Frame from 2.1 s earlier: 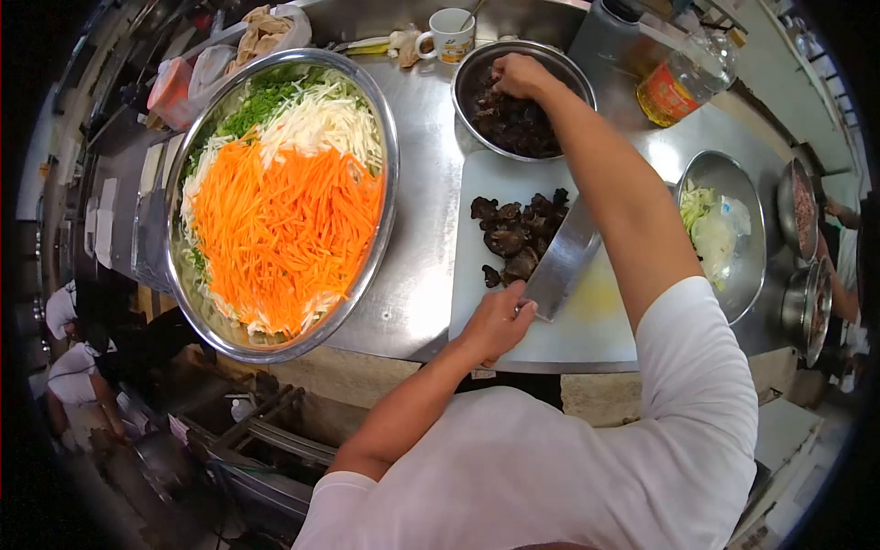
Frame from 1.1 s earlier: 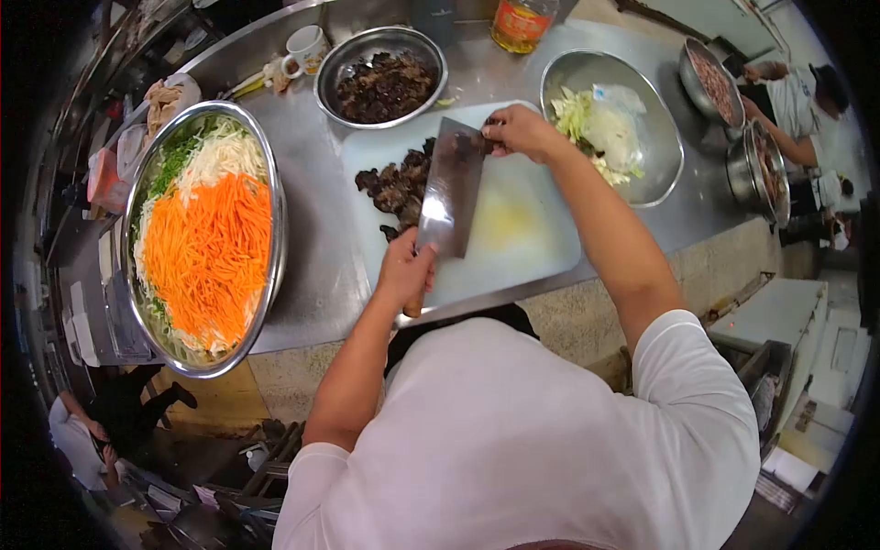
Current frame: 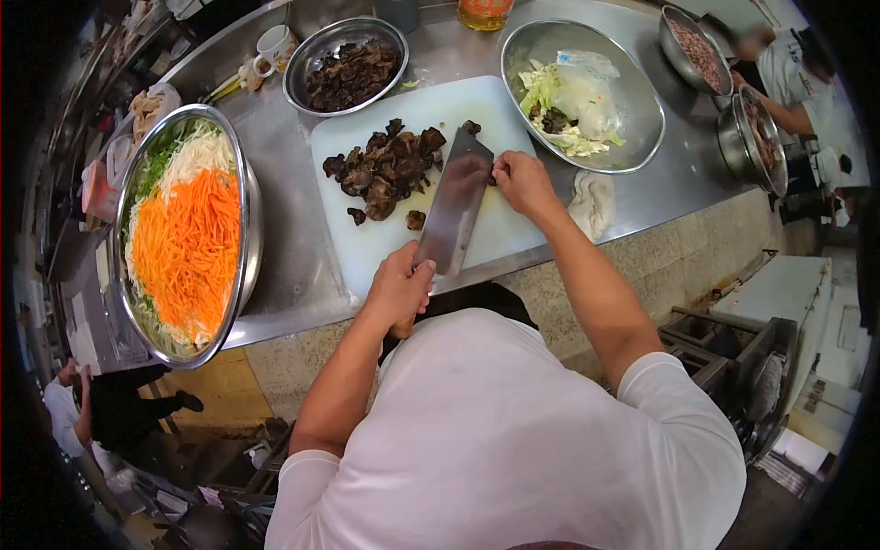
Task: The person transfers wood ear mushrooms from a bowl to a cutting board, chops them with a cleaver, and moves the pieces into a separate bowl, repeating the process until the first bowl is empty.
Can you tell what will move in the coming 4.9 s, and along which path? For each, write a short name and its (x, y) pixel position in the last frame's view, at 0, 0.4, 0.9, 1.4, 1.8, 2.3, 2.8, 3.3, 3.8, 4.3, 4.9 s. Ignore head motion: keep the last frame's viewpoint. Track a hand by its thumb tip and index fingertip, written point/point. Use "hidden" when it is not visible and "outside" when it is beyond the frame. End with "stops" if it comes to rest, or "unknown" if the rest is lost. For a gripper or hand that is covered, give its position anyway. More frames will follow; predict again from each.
steel cleaver with wooden handle: (452, 212) (456, 212) (416, 184) (419, 196) (441, 195) (391, 213) (413, 179) (405, 186) (416, 177) (412, 183) (431, 194)
small bunch of wood ear mushrooms: (492, 177) (489, 185) (493, 174) (493, 174) (511, 172) (442, 147) hidden hidden hidden hidden hidden
dark wood ear mushroom piece: hidden hidden hidden hidden hidden hidden hidden (309, 75) (358, 47) (479, 161) (475, 164)
left hand: (432, 260)/(430, 265) (435, 258)/(436, 260) (401, 240)/(402, 241) (405, 256)/(407, 253) (424, 246)/(412, 249) (370, 281)/(370, 281) (397, 228)/(394, 230) (392, 226)/(382, 233) (395, 228)/(387, 234) (397, 232)/(398, 232) (416, 244)/(416, 247)
right hand: (498, 169)/(500, 168) (494, 174)/(499, 174) (515, 140)/(508, 129) (492, 150)/(490, 145) (513, 181)/(514, 153) (467, 135)/(450, 120) (353, 63)/(347, 55) (322, 78)/(315, 74) (357, 54)/(349, 48) (476, 155)/(479, 144) (482, 163)/(488, 163)

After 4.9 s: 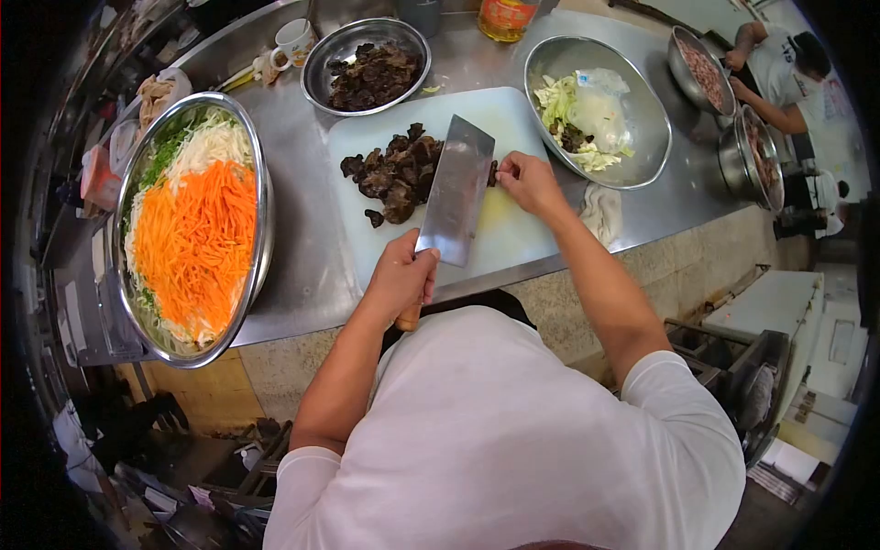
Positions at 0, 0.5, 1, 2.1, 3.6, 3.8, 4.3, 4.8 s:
steel cleaver with wooden handle: (454, 201) (471, 195) (443, 184) (438, 204) (439, 187) (441, 184) (443, 189) (371, 176)
dark wood ear mushroom piece: hidden hidden hidden hidden (350, 58) (375, 53) (492, 164) (448, 154)
left hand: (437, 249)/(437, 252) (444, 241)/(434, 242) (423, 228)/(422, 229) (422, 229)/(412, 238) (423, 230)/(415, 235) (423, 230)/(415, 234) (426, 233)/(425, 233) (380, 237)/(378, 233)
right hand: (500, 173)/(506, 173) (493, 178)/(504, 177) (493, 90)/(492, 85) (398, 137)/(391, 132) (349, 62)/(348, 60) (372, 43)/(370, 40) (497, 165)/(487, 163) (441, 166)/(444, 153)

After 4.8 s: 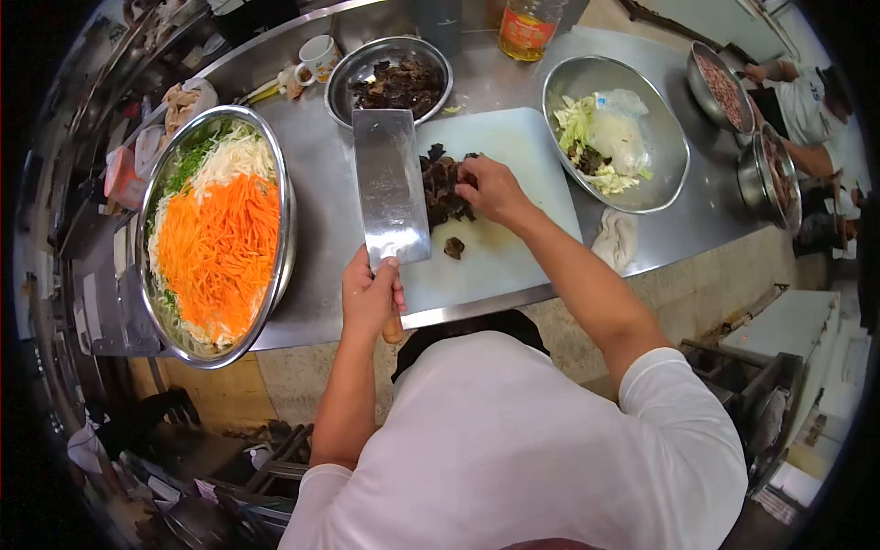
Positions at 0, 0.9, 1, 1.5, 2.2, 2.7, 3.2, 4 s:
steel cleaver with wooden handle: (390, 197) (457, 211) (456, 214) (441, 210) (461, 203) (444, 206) (448, 197) (453, 209)
dark wood ear mushroom piece: hidden (406, 68) (419, 69) (510, 182) hidden hidden hidden hidden
dark wood ear mushroom piece: hidden hidden hidden hidden hidden (372, 84) (388, 65) (509, 191)
left hand: (398, 256)/(396, 253) (434, 260)/(424, 265) (434, 263)/(426, 268) (426, 267)/(428, 267) (435, 246)/(426, 248) (425, 242)/(414, 247) (427, 242)/(414, 245) (437, 258)/(436, 257)
right hand: (460, 188)/(463, 174) (396, 67)/(401, 69) (409, 68)/(413, 71) (509, 193)/(512, 173) (449, 106)/(450, 100) (373, 89)/(366, 82) (388, 73)/(383, 67) (510, 178)/(511, 174)

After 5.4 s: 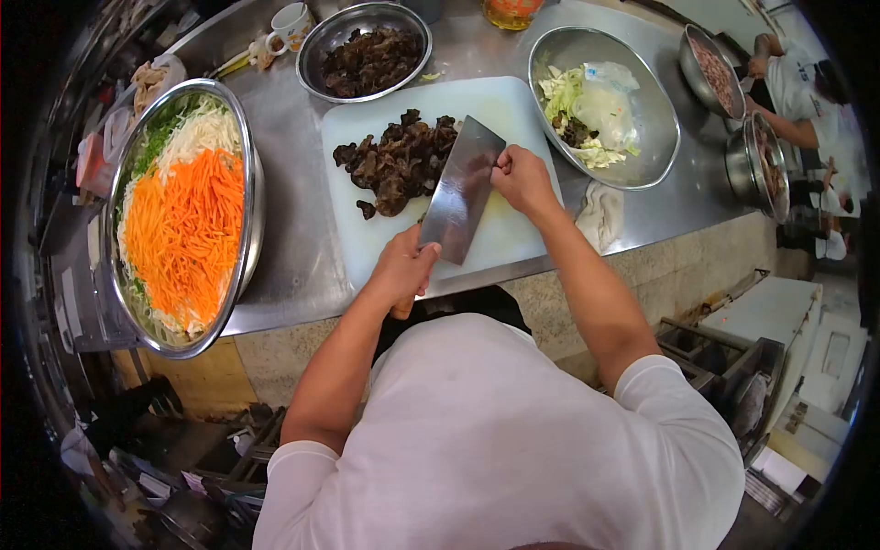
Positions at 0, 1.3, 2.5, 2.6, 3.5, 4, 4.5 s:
steel cleaver with wooden handle: (459, 198) (465, 179) (430, 171) (430, 170) (448, 195) (437, 175) (431, 179)
dark wood ear mushroom piece: hidden hidden (468, 116) (478, 145) (487, 160) hidden hidden
left hand: (438, 244)/(435, 245) (438, 227)/(428, 230) (409, 218)/(398, 222) (412, 221)/(401, 227) (427, 243)/(425, 244) (417, 226)/(405, 232) (411, 226)/(406, 222)
right hand: (497, 170)/(502, 167) (565, 97)/(566, 85) (476, 127)/(481, 120) (485, 151)/(490, 149) (490, 159)/(494, 156) (569, 116)/(571, 116) (344, 40)/(345, 32)

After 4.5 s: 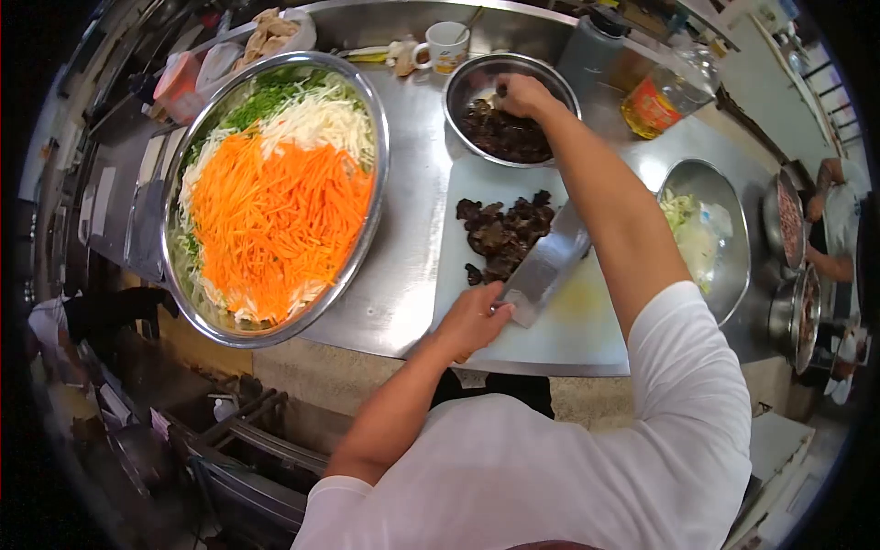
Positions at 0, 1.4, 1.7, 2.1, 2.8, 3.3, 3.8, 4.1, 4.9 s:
steel cleaver with wooden handle: (543, 268) (509, 236) (537, 266) (529, 280) (564, 288) (552, 267) (554, 266) (551, 278) (549, 264)
pile of wood ear mushrooms: (505, 234) (546, 239) (562, 242) (553, 241) (507, 233) stops
dark wood ear mushroom piece: hidden hidden hidden hidden hidden (473, 98) (528, 80) (520, 208) hidden
left hand: (510, 306)/(504, 299) (497, 293)/(497, 290) (521, 328)/(519, 326) (510, 340)/(506, 339) (526, 327)/(521, 326) (519, 310)/(513, 313) (522, 308)/(512, 310) (523, 310)/(519, 309) (521, 307)/(510, 309)
right hand: (499, 88)/(500, 79) (586, 242)/(582, 218) (608, 255)/(605, 240) (551, 297)/(603, 240) (616, 207)/(616, 196) (477, 100)/(473, 94) (528, 78)/(523, 72) (521, 199)/(517, 196) (490, 84)/(487, 85)

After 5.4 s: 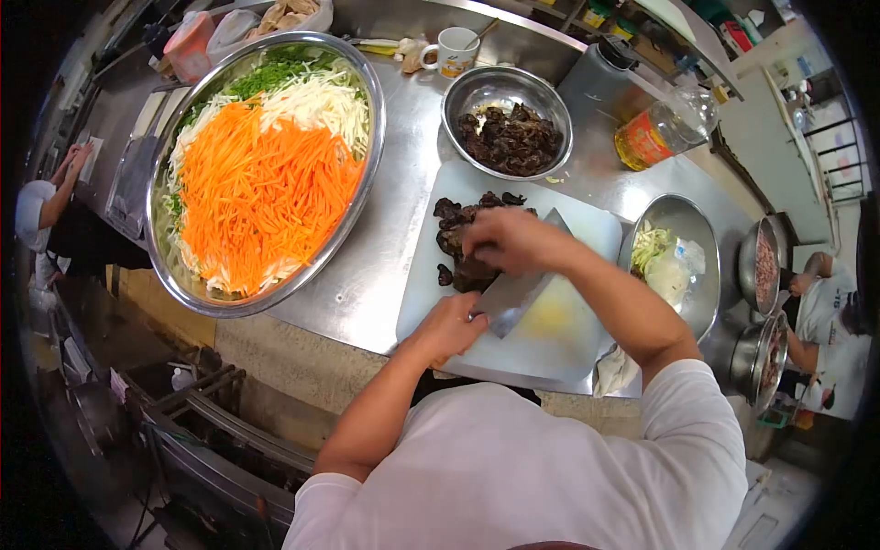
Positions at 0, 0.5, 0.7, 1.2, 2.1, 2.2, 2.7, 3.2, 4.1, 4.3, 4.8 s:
steel cleaver with wooden handle: (514, 293) (519, 278) (522, 277) (554, 357) (517, 305) (522, 308) (528, 315) (536, 294) (525, 272) stops
dark wood ear mushroom piece: hidden hidden (494, 118) (596, 230) (561, 286) (559, 285) (558, 294) hidden hidden hidden hidden
dark wood ear mushroom piece: hidden hidden hidden hidden hidden hidden hidden hidden (491, 103) (510, 100) (570, 209)
left hand: (487, 316)/(479, 314) (486, 312)/(473, 312) (488, 318)/(477, 320) (505, 375)/(496, 367) (481, 348)/(477, 348) (483, 349)/(472, 353) (486, 350)/(474, 350) (499, 324)/(488, 321) (487, 309)/(476, 311) (489, 308)/(473, 311) (489, 313)/(490, 309)
right hand: (482, 255)/(470, 248) (471, 135)/(466, 130) (485, 126)/(485, 121) (599, 227)/(606, 216) (569, 285)/(566, 283) (566, 286)/(566, 283) (564, 289)/(566, 289) (598, 291)/(597, 291) (495, 108)/(490, 95) (511, 100)/(498, 95) (566, 218)/(557, 215)

